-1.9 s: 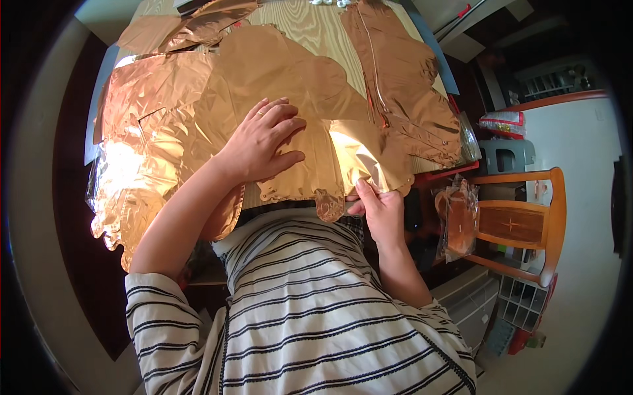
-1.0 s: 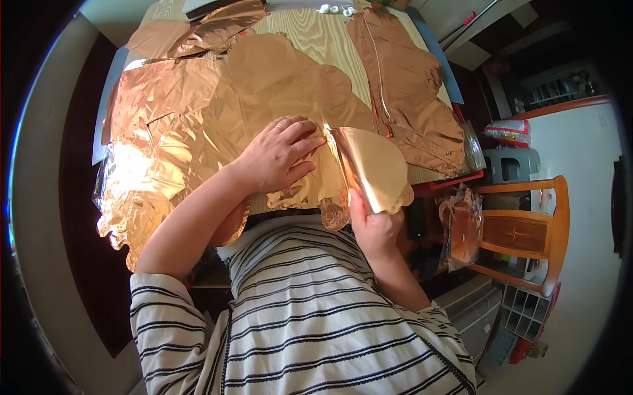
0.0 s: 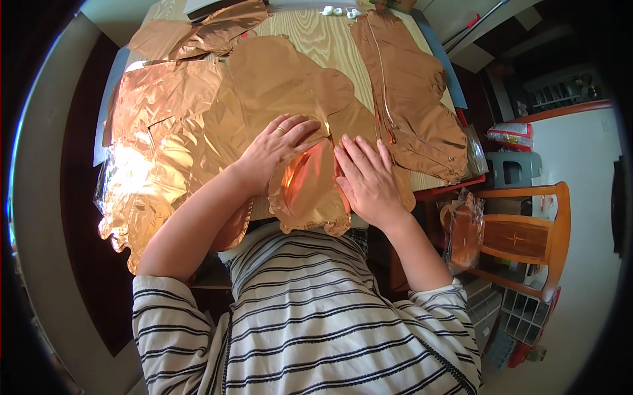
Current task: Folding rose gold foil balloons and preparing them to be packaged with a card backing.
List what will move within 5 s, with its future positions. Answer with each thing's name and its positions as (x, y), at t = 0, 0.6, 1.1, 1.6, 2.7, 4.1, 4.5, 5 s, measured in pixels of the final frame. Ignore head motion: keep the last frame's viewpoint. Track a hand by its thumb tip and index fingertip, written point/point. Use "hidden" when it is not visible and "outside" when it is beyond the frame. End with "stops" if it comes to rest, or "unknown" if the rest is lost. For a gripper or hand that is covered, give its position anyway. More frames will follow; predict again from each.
rose gold foil balloon set: (302, 109) (304, 98) (305, 112) (306, 112) (301, 107) (284, 130) (285, 125) (310, 137)
left hand: (303, 176)/(325, 137) (312, 148)/(326, 122) (319, 164)/(335, 146) (320, 162)/(333, 145) (302, 150)/(306, 122) (243, 150)/(237, 120) (245, 149)/(239, 119) (326, 148)/(324, 97)
right hand: (339, 179)/(339, 149) (337, 178)/(336, 150) (341, 207)/(342, 173) (352, 209)/(347, 193) (337, 85)/(350, 80) (335, 110)/(325, 85) stops

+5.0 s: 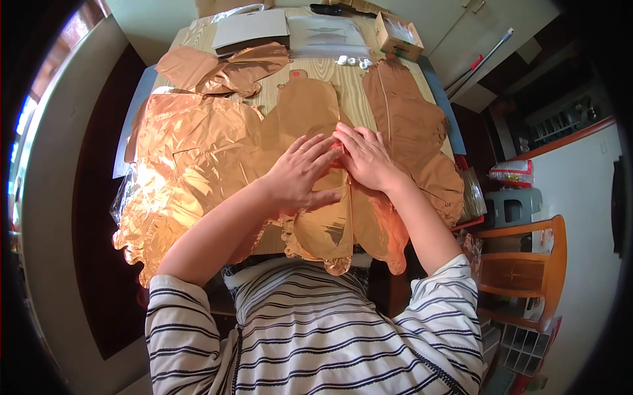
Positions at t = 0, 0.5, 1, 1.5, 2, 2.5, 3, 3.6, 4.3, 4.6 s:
left hand: (336, 194)/(337, 147) (330, 200)/(331, 151) (326, 198)/(328, 150) (303, 189)/(320, 150) (300, 171)/(312, 134) (295, 178)/(293, 143) (335, 156)/(340, 132) (337, 150)/(343, 127) (337, 132)/(340, 110) (337, 126)/(339, 106)
right hand: (344, 156)/(339, 133) (389, 186)/(402, 183) (364, 245)/(373, 247) (351, 175)/(359, 152) (326, 190)/(343, 153) (325, 193)/(341, 151) (324, 195)/(338, 153) (328, 245)/(339, 198) (327, 204)/(342, 164) (329, 203)/(344, 163)

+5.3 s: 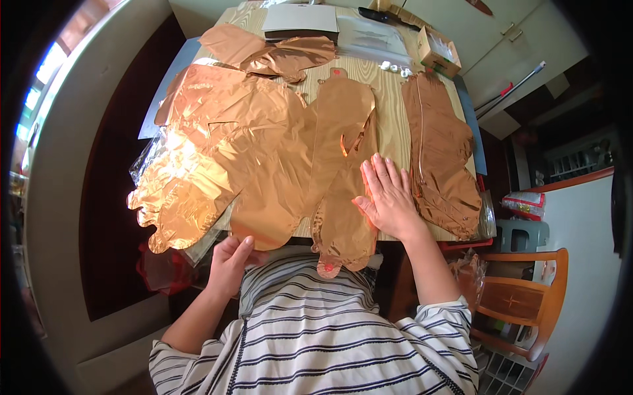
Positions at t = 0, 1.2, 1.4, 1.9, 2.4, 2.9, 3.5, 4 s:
rose gold foil balloon set: (331, 173) (349, 167) (349, 161) (346, 163) (346, 158) (346, 169) (349, 159) (344, 149)
left hand: (252, 239)/(260, 247) (334, 194)/(338, 158) (327, 172)/(335, 143) (318, 133)/(322, 116) (318, 125)/(319, 104) (320, 127)/(318, 105) (338, 169)/(335, 128) (295, 39)/(296, 26)
right hand: (356, 199)/(369, 162) (374, 171)/(374, 151) (337, 202)/(339, 182) (321, 218)/(321, 201) (312, 201)/(313, 171) (318, 249)/(320, 212) (356, 185)/(367, 152) (353, 186)/(365, 154)

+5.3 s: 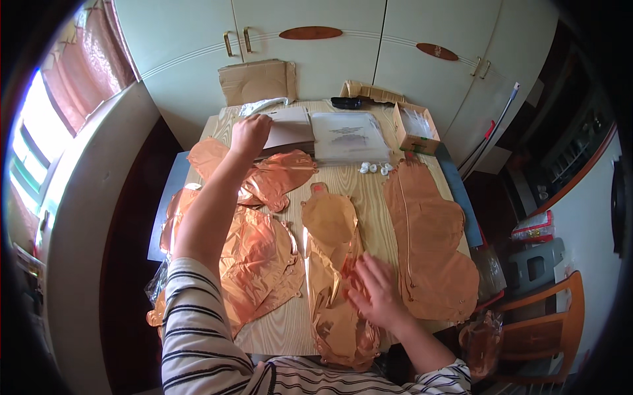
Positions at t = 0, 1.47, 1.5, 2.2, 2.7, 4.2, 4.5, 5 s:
rose gold foil balloon set: (334, 272) (344, 338) (344, 338) (333, 291) (363, 287) (342, 298) (348, 293) (344, 314)
FALL printed backing card: (287, 126) (345, 302) (344, 303) (368, 300) (363, 297) (387, 315) (400, 300) (302, 301)
left hand: (272, 123)/(269, 123) (308, 350)/(324, 330) (308, 349)/(323, 332) (313, 340)/(303, 330) (310, 367)/(298, 350) (294, 338)/(310, 334) (290, 321)/(306, 318) (293, 343)/(317, 337)
right hand: (349, 293)/(358, 262) (373, 343)/(369, 334) (373, 345)/(369, 336) (366, 338)/(380, 325) (384, 343)/(385, 335) (383, 338)/(416, 321) (376, 334)/(374, 320) (364, 350)/(360, 350)

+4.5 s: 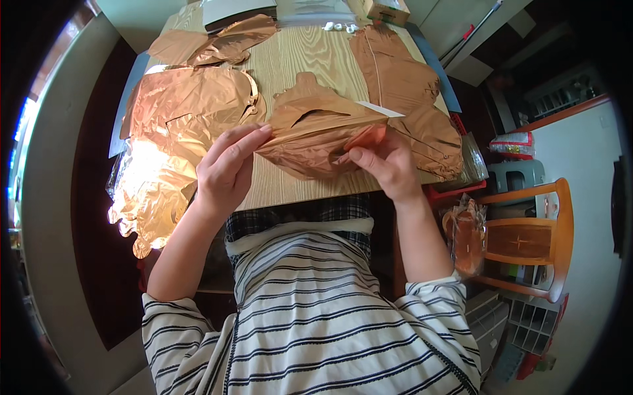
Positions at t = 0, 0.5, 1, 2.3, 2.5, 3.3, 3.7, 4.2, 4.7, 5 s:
rose gold foil balloon set: (316, 123) (315, 169) (308, 166) (306, 154) (307, 154) (307, 152) (308, 72) (311, 135) (317, 138) (322, 129)
FALL printed backing card: (376, 110) (265, 139) (262, 142) (261, 155) (261, 156) (263, 162) (240, 73) (357, 141) stops
left hand: (248, 144)/(265, 127) (259, 197)/(285, 182) (278, 200)/(279, 178) (276, 207)/(280, 192) (274, 206)/(281, 192) (277, 208)/(278, 202) (261, 140)/(266, 133) (282, 202)/(291, 189) (308, 141)/(319, 111) (308, 121)/(314, 89)
right hand: (353, 154)/(349, 141) (343, 203)/(339, 204) (357, 200)/(368, 201) (344, 195)/(338, 175) (344, 193)/(339, 177) (350, 198)/(347, 186) (379, 131)/(378, 114) (337, 207)/(326, 174) (313, 215)/(289, 187) (314, 216)/(291, 183)

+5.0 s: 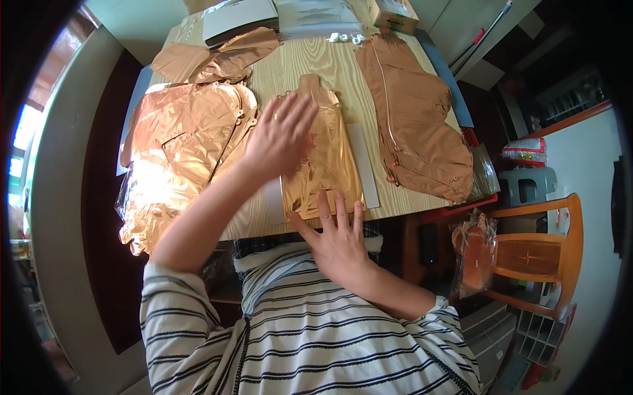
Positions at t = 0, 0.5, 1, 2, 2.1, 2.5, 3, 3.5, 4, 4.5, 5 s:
rose gold foil balloon set: (324, 153) (317, 174) (300, 167) (303, 171) (302, 172) (300, 172) (293, 169) (289, 165) stops
FALL printed backing card: (362, 163) (363, 200) (395, 144) (245, 218) stops
left hand: (310, 144)/(315, 110) (307, 241)/(320, 210) (294, 226)/(299, 200) (303, 240)/(314, 208) (302, 239)/(316, 211) (301, 239)/(322, 216) (319, 246)/(345, 221) (320, 248)/(346, 227) (325, 248)/(346, 227) (329, 253)/(346, 223) (334, 247)/(345, 210)
right hand: (317, 241)/(293, 211) (372, 218)/(376, 233) (431, 166)/(424, 168) (358, 208)/(354, 216) (354, 207)/(351, 215) (342, 203)/(346, 211) (336, 197)/(339, 204) (337, 191)/(337, 197) (337, 180)/(340, 178) (344, 196)/(345, 188) (349, 218)/(349, 198)

